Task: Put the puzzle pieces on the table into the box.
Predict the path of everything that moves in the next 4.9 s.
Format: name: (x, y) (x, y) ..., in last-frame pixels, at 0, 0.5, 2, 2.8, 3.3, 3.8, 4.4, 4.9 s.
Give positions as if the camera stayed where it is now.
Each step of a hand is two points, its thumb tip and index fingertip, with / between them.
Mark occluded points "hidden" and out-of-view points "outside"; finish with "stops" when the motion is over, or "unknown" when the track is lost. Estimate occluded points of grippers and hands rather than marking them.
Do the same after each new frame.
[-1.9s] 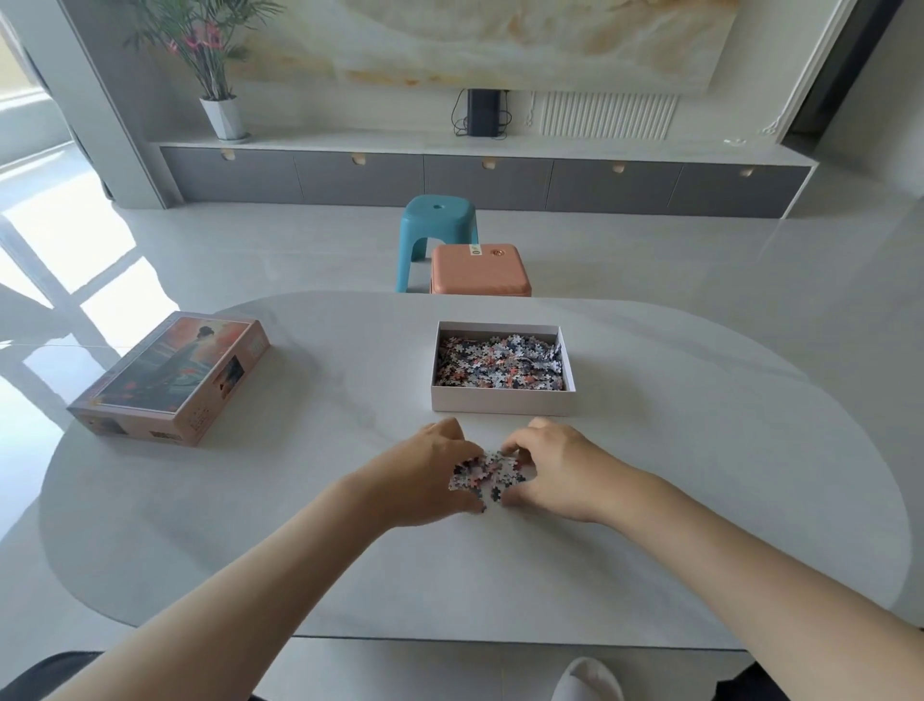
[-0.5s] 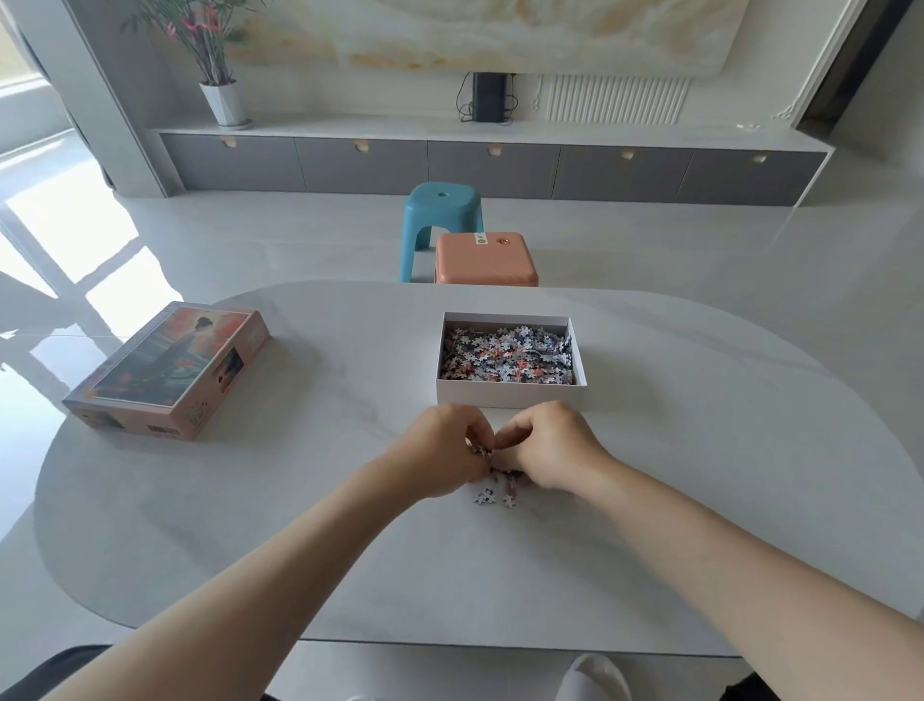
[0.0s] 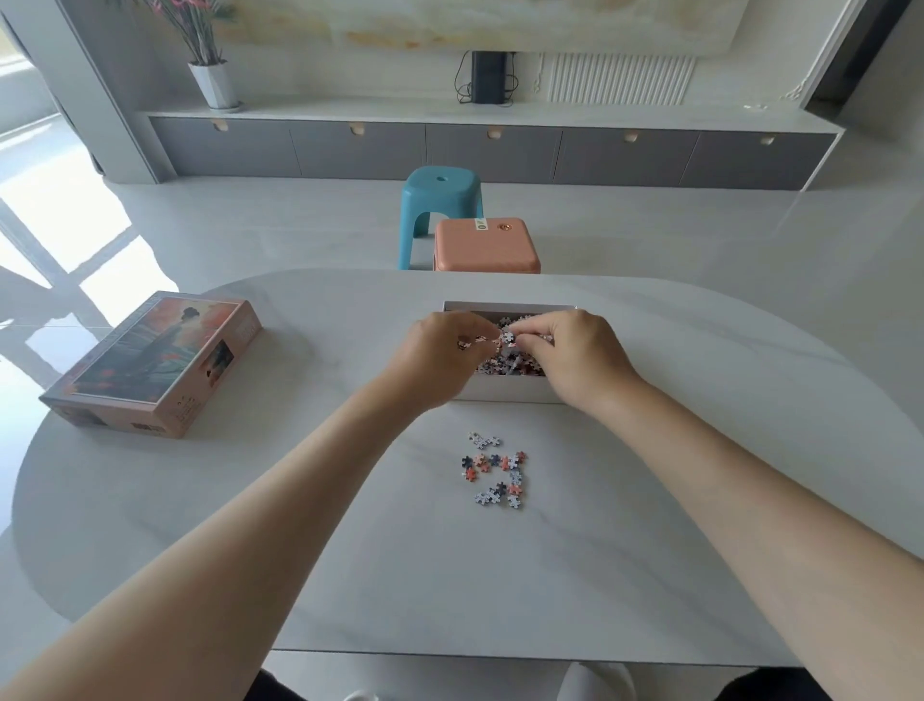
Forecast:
bunch of loose puzzle pieces: (498, 341) (497, 467) (491, 462) (508, 351) (492, 467) (506, 468) (494, 462) (483, 457)
left hand: (494, 343)/(501, 335) (500, 461)/(501, 421) (491, 474)/(489, 452) (489, 360)/(495, 342) (483, 485)/(482, 455) (483, 444)/(473, 440) (500, 467)/(504, 456) (491, 474)/(498, 461)
right hand: (519, 336)/(508, 329) (502, 500)/(509, 454) (499, 469)/(498, 462) (536, 354)/(520, 338) (501, 472)/(492, 453) (519, 439)/(496, 431) (518, 477)/(521, 468) (532, 470)/(525, 474)

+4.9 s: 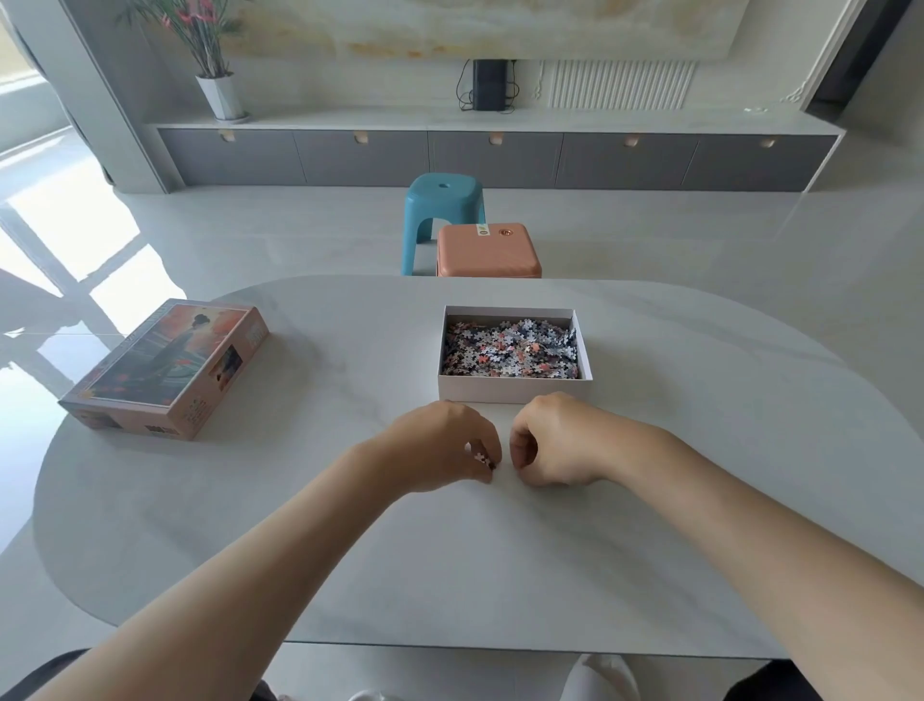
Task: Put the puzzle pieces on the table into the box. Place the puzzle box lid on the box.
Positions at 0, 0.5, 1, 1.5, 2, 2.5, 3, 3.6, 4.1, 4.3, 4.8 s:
pink illustrated puzzle box lid: (166, 366) (166, 366) (166, 366) (166, 366) (166, 366) (166, 366) (166, 366) (144, 358) (273, 366) (283, 336) (504, 318)
bunch of loose puzzle pieces: (484, 457) (466, 463) (501, 353) hidden hidden hidden hidden hidden hidden hidden hidden
left hand: (491, 473)/(497, 460) (470, 473)/(479, 470) (476, 370)/(483, 365) (492, 366)/(500, 355) (487, 410)/(497, 366) (490, 395)/(488, 360) (449, 368)/(428, 327) (184, 410)/(168, 349) (263, 416)/(260, 347) (291, 376)/(270, 327) (469, 349)/(448, 291)
right hand: (531, 469)/(524, 473) (535, 470)/(528, 473) (533, 345)/(525, 336) (537, 493)/(527, 474) (547, 484)/(549, 473) (550, 360)/(546, 326) (529, 370)/(537, 319) (286, 397)/(289, 342) (346, 379)/(357, 314) (358, 359)/(361, 299) (557, 353)/(560, 299)

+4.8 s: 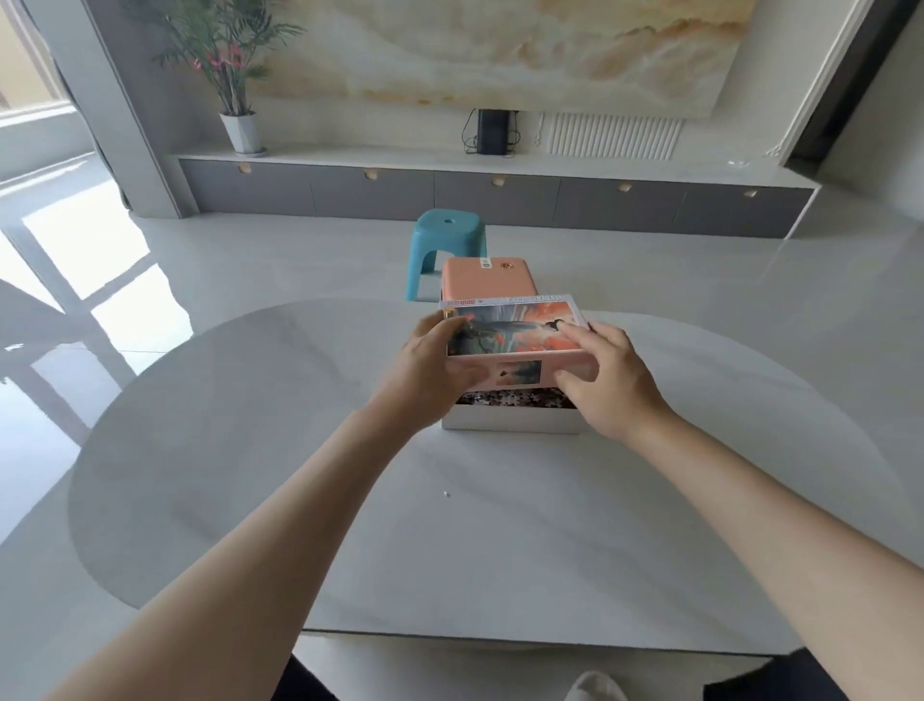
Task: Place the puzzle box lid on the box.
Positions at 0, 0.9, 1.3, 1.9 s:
pink illustrated puzzle box lid: (514, 338) (525, 363) (522, 371) (517, 378)
left hand: (481, 366)/(464, 314) (490, 385)/(479, 350) (485, 364)/(475, 331) (489, 379)/(470, 339)
right hand: (560, 372)/(562, 324) (555, 381)/(555, 368) (560, 376)/(558, 338) (545, 394)/(559, 349)

